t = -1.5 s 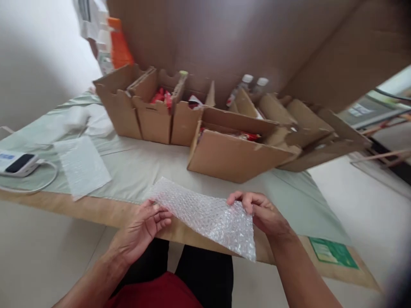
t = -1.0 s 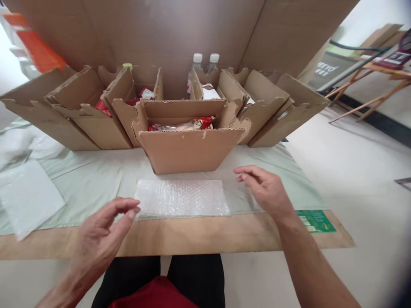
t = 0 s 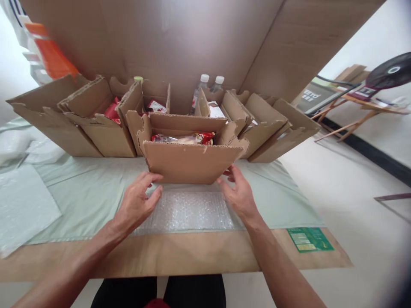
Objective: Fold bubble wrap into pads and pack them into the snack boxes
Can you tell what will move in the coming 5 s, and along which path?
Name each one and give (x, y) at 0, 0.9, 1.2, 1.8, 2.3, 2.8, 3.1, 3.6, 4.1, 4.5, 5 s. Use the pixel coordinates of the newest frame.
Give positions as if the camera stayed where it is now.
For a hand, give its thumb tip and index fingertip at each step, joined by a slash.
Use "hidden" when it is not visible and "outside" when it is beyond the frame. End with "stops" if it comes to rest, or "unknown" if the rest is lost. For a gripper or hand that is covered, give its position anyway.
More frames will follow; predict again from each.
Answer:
bubble wrap sheet: (187, 211) (180, 212) (177, 214) (182, 214) (174, 213) (177, 237) (178, 244) (181, 269) (177, 230) (178, 225) (173, 227)
left hand: (161, 189)/(163, 182) (154, 225)/(159, 216) (129, 208)/(130, 201) (179, 218)/(182, 212) (133, 202)/(134, 193) (134, 210)/(133, 198) (134, 211)/(132, 215) (185, 201)/(192, 187) (154, 270)/(162, 238) (161, 245)/(166, 220) (158, 247)/(165, 232)
right hand: (220, 180)/(220, 167) (208, 222)/(200, 212) (213, 220)/(204, 213) (206, 206)/(197, 204) (215, 201)/(207, 192) (220, 227)/(216, 229) (219, 238)/(209, 221) outside (215, 305)/(198, 260) (187, 273)/(179, 260) (187, 242)/(182, 231)

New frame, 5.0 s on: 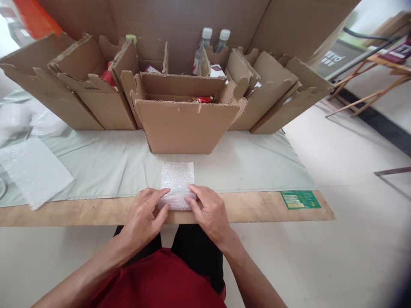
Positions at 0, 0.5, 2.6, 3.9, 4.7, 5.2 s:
bubble wrap sheet: (177, 187) (178, 193) (198, 99) stops
cardboard box with clear and red snack packet: (185, 116) (185, 116) (185, 116) outside (208, 143) (201, 123)
left hand: (165, 201)/(171, 191) (168, 202)/(174, 191) (154, 128)/(145, 89) unknown
right hand: (190, 197)/(185, 189) (192, 201)/(186, 194) (223, 97)/(219, 99) (269, 27)/outside (220, 174)/(226, 160) (204, 161)/(213, 157)

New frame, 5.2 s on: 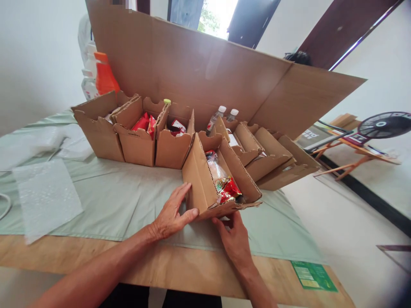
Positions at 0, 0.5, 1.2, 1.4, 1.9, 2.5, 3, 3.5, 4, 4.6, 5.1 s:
bubble wrap sheet: (46, 198) (46, 198) (46, 198) (46, 198) (46, 198) (46, 198) (46, 198) (46, 198) (39, 190) (127, 272) (155, 224)
cardboard box with clear and red snack packet: (215, 178) (205, 147) (203, 124) stops
cardboard box with dark red snack bag: (175, 137) (175, 137) (175, 137) (175, 137) (177, 168) (211, 204) (216, 171) (219, 169) stops
left hand: (197, 211)/(193, 184) (185, 191)/(183, 183) (183, 188)/(184, 188) (183, 191)/(184, 189) (136, 213)/(130, 199) (170, 232)/(157, 200) (182, 206)/(172, 183) (162, 246)/(163, 213) outside/(113, 281) (109, 247)/(115, 237) (160, 199)/(157, 191)
right hand: (214, 214)/(221, 210) (204, 177)/(203, 184) (190, 180)/(190, 169) (186, 148)/(189, 130) (202, 200)/(196, 201) (233, 250)/(229, 235) (232, 201)/(230, 197) unknown

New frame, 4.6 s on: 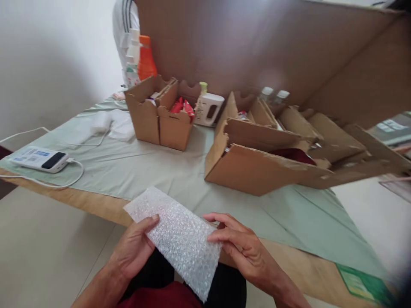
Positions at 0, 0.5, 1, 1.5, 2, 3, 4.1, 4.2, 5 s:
bubble wrap sheet: (179, 235) (190, 200) (189, 197) (186, 195) (184, 195) (188, 193) (192, 192) (190, 192) (190, 195)
left hand: (159, 213)/(161, 208) (199, 181)/(193, 174) (187, 191)/(195, 183) (187, 171)/(193, 167) (186, 181)/(193, 179) (184, 198)/(190, 183) (182, 197)/(190, 192) (183, 198)/(189, 193) (184, 213)/(188, 204)
right hand: (221, 237)/(206, 244) (214, 237)/(204, 234) (202, 224)/(195, 217) (192, 224)/(186, 215) (185, 209)/(181, 201) (201, 210)/(193, 204) (205, 220)/(201, 210) (202, 222)/(196, 214) (201, 216)/(194, 209)

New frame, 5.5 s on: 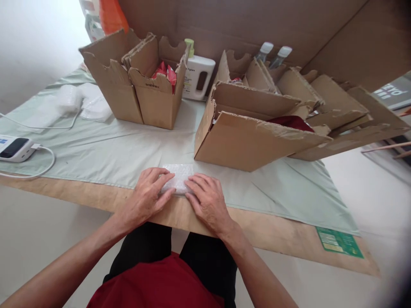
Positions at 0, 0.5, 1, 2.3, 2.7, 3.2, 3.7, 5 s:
bubble wrap sheet: (177, 180) (177, 178) (179, 189) outside (272, 131) (242, 136) (244, 128) hidden
cardboard box with dark red snack bag: (256, 130) (256, 130) (256, 130) (256, 135) (253, 135) (248, 135) (247, 135) (248, 146)
left hand: (170, 186)/(174, 177) (166, 173)/(168, 165) (168, 189)/(176, 177) (221, 149)/(238, 146) (223, 152)/(233, 148) (221, 152)/(232, 149) (221, 152)/(232, 148) (229, 159)/(218, 142)
right hand: (188, 192)/(183, 184) (186, 182)/(182, 171) (183, 195)/(180, 170) (382, 134)/(378, 126) (291, 134)/(286, 136) (260, 140)/(254, 146) (259, 134)/(245, 140) (291, 168)/(276, 154)

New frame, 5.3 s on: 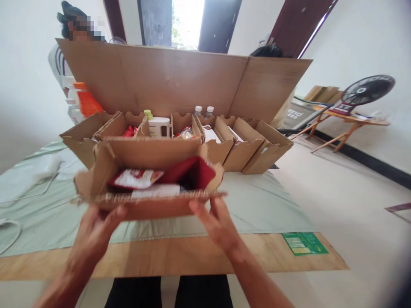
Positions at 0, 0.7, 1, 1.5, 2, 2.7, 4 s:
cardboard box with dark red snack bag: (153, 181) (164, 171) (172, 180) (177, 168) (170, 163) (160, 154) (150, 134)
cardboard box with bright red snack packets: (123, 130) (123, 130) (123, 130) (123, 130) (123, 130) (123, 130) (121, 146)
left hand: (128, 199)/(129, 196) (137, 178)/(132, 164) (145, 184)/(143, 172) (146, 189)/(138, 177) (161, 201)/(150, 175) (146, 188)/(142, 174) (112, 183)/(105, 176)

